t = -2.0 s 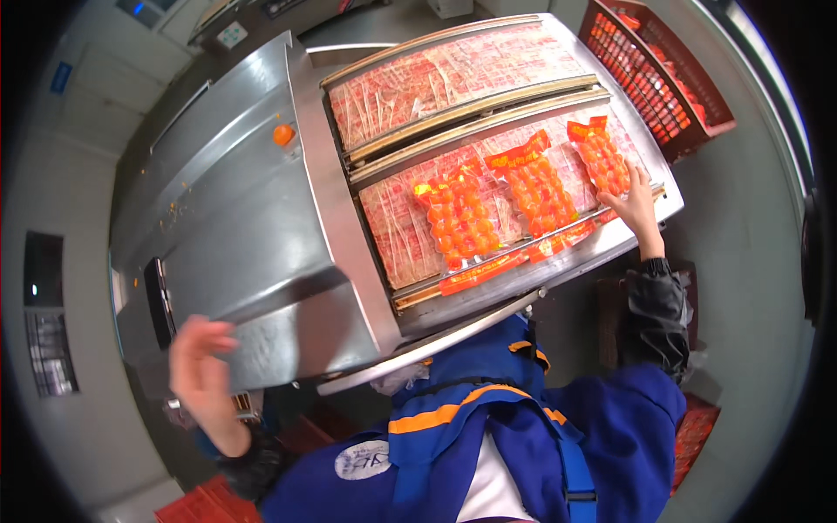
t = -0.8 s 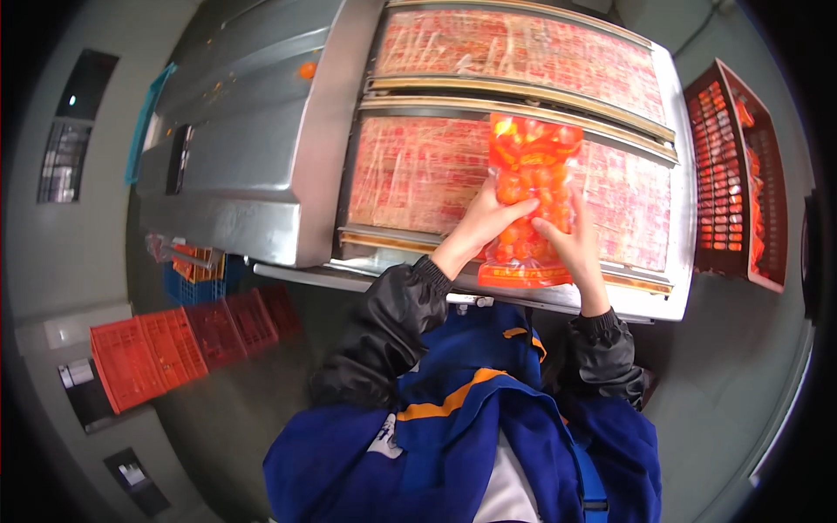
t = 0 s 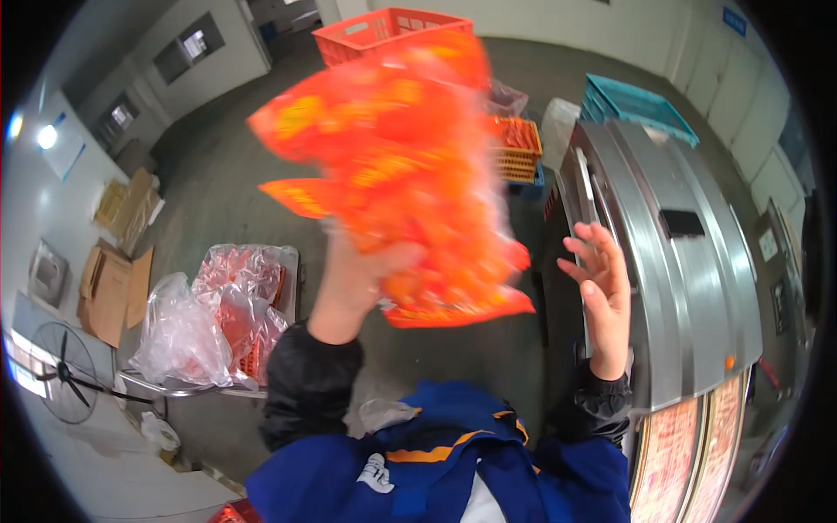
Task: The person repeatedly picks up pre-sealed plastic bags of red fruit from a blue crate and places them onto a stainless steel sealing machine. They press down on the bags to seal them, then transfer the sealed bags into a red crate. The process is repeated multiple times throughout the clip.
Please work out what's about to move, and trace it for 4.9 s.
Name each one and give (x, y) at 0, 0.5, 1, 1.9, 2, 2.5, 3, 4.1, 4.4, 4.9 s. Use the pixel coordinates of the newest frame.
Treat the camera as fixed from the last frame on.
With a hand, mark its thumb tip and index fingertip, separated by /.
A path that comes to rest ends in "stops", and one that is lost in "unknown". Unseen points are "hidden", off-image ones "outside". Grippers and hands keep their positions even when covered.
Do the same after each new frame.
stack of vacuum-sealed orange bags: (405, 183) (265, 44) (357, 42) hidden hidden hidden hidden hidden hidden hidden
left hand: (418, 252)/(396, 181) (251, 33)/(248, 31) (355, 43)/(347, 32) (384, 66)/(402, 50) (424, 132)/(448, 116) (511, 458)/(541, 454) outside outside outside outside
right hand: (582, 284)/(591, 223) (504, 97)/(503, 75) (435, 28)/(437, 32) (543, 185)/(545, 174) (573, 308)/(579, 297) outside outside unknown

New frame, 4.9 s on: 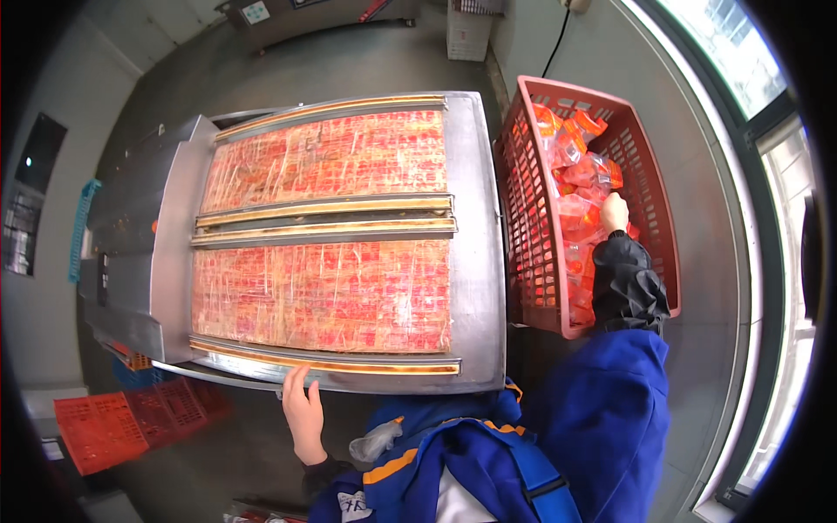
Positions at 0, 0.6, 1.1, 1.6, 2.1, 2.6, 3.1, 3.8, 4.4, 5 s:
clear orange-trimmed bag of orange balls: hidden (524, 144) (314, 251) (353, 289) (373, 287) (377, 302) (374, 308) (373, 298) (381, 312) (380, 307)
clear orange-trimmed bag of orange balls: hidden hidden (282, 282) (244, 303) (252, 327) stops
clear orange-trimmed bag of orange balls: hidden hidden (251, 266) (210, 283) (211, 291) stops
left hand: (313, 384)/(306, 368) (247, 334)/(241, 312) (314, 325)/(305, 300) (247, 328)/(241, 305) (363, 314)/(360, 297) (350, 329)/(340, 308) (348, 349)/(346, 336) (376, 340)/(376, 322) (374, 325)/(374, 315) (375, 309)/(375, 299)
right hand: (605, 200)/(606, 201) (591, 110)/(600, 113) (361, 272)/(358, 268) (351, 360)/(351, 342) (391, 304)/(414, 273) (355, 272)/(355, 259) (358, 282)/(357, 255) (392, 337)/(382, 319) (394, 326)/(387, 311) (398, 306)/(400, 295)

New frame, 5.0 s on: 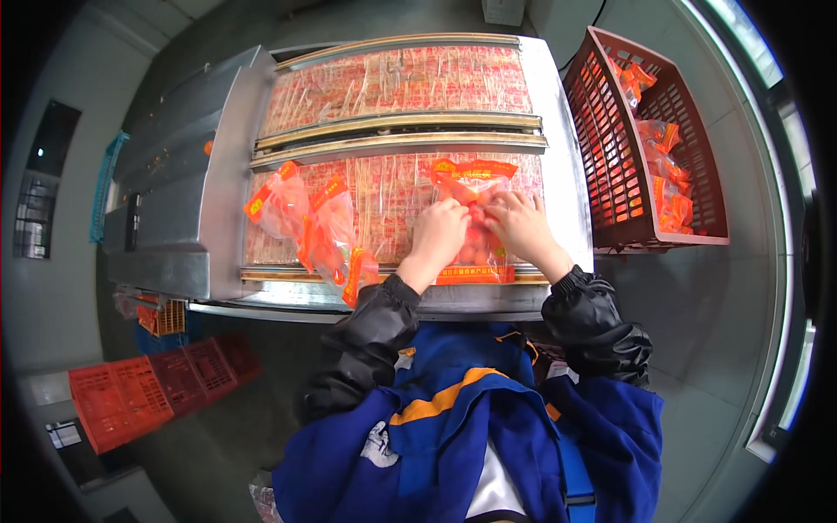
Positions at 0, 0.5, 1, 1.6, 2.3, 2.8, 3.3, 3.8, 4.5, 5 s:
clear orange-trimmed bag of orange balls: (472, 220) (469, 216) (467, 213) (468, 214) (494, 210) stops
clear orange-trimmed bag of orange balls: (333, 237) (333, 237) (333, 237) (333, 237) (333, 229) (355, 235) (407, 212) stops
left hand: (465, 224)/(465, 214) (457, 192)/(461, 180) (455, 295)/(465, 269) (444, 283)/(447, 271) (348, 246)/(337, 230) (281, 265)/(288, 253) (397, 245)/(382, 220) (377, 256)/(369, 227) (363, 268)/(364, 251) (390, 262)/(395, 246)
right hand: (492, 218)/(493, 208) (488, 192)/(481, 183) (483, 293)/(480, 273) (515, 278)/(507, 264) (504, 234)/(503, 226) (362, 240)/(369, 226) (432, 227)/(436, 206) (382, 182)/(382, 163) (403, 202)/(397, 185) (421, 255)/(413, 235)

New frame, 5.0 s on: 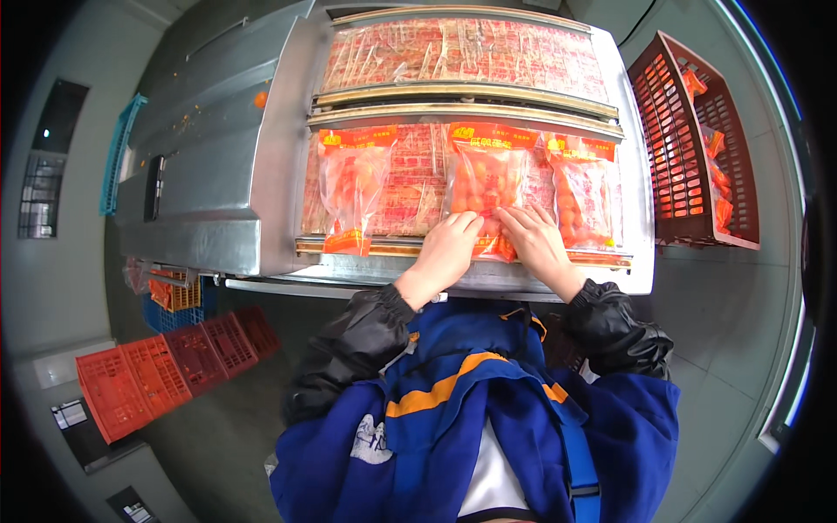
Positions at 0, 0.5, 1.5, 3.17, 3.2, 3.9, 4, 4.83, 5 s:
clear orange-trimmed bag of orange balls: (353, 187) (353, 187) (353, 187) (353, 187) (353, 187) (385, 193) (385, 191) (375, 184) (378, 183)
left hand: (475, 237)/(479, 221) (469, 212)/(468, 195) (465, 176)/(469, 167) (323, 203)/(313, 196) (333, 208)/(323, 200) (356, 227)/(353, 212) (357, 233)/(354, 216) (367, 230)/(363, 211) (379, 229)/(379, 213)
right hand: (506, 232)/(501, 210) (492, 219)/(491, 199) (495, 176)/(491, 164) (423, 200)/(431, 183) (402, 198)/(413, 185) (370, 159)/(367, 138) (370, 165)/(372, 136) (395, 228)/(390, 214) (395, 235)/(393, 220)

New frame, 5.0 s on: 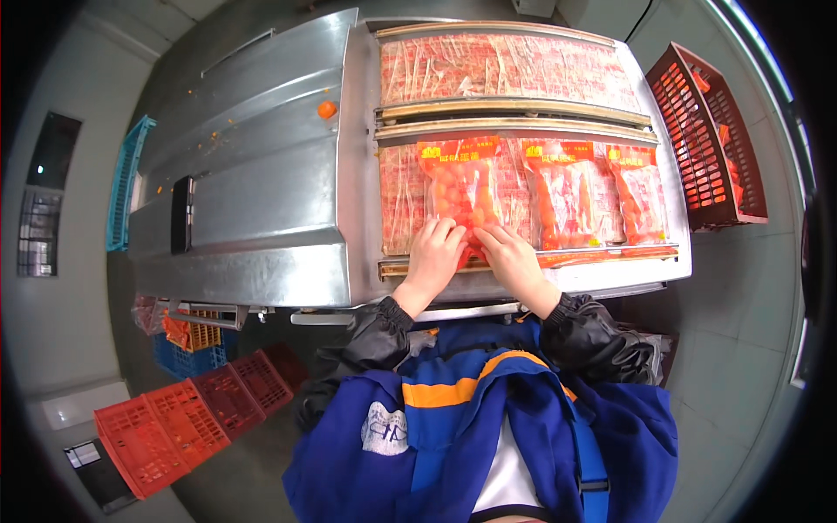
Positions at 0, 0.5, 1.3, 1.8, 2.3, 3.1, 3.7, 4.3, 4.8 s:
clear orange-trimmed bag of orange balls: (638, 199) (638, 199) (638, 199) (638, 199) (638, 199) (638, 199) (643, 200) (632, 199) (626, 241)
left hand: (463, 245)/(463, 229) (463, 229)/(461, 214) (457, 194)/(455, 183) (444, 182)/(445, 162) (459, 285)/(467, 257) (448, 278)/(453, 269) (564, 276)/(565, 271) (547, 308)/(546, 303) (414, 404)/(413, 402)
right hand: (483, 249)/(480, 235) (485, 227)/(482, 219) (476, 185)/(469, 175) (468, 173)/(468, 170) (484, 283)/(480, 258) (570, 264)/(564, 251) (639, 266)/(641, 250) (640, 247)/(643, 248) (477, 204)/(477, 196)

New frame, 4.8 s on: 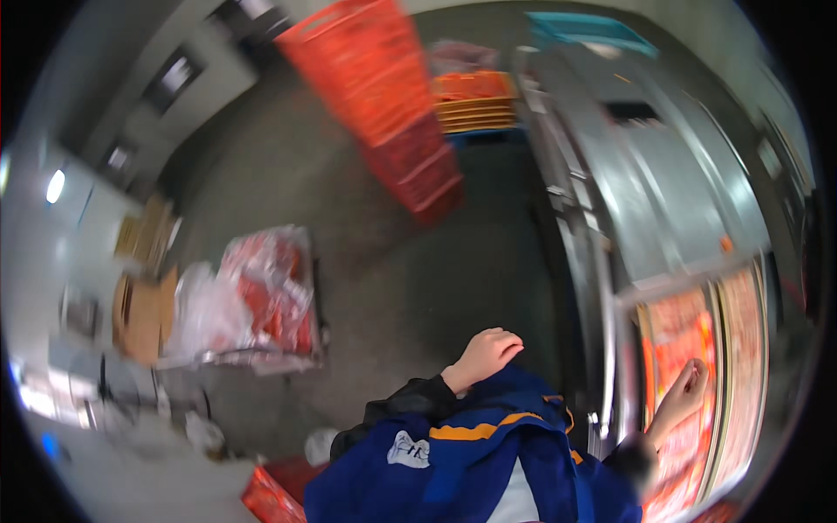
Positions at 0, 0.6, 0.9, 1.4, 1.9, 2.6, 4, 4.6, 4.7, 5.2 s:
row of vacuum-sealed orange bags: hidden hidden hidden hidden hidden (328, 37) (352, 98) (356, 86) (355, 90) (359, 108)
left hand: (519, 348)/(517, 345) (405, 368)/(406, 370) (402, 332)/(399, 340) (397, 257)/(394, 261) (402, 240)/(400, 239) (281, 73)/(282, 67) (352, 62)/(341, 73) (348, 67)/(355, 58) (349, 67)/(349, 65) (334, 85)/(335, 87)
right hand: (694, 367)/(695, 365) (480, 345)/(479, 340) (470, 298)/(469, 293) (533, 124)/(536, 114) (489, 200)/(498, 190) (426, 42)/(423, 32) outside/(386, 2) stops

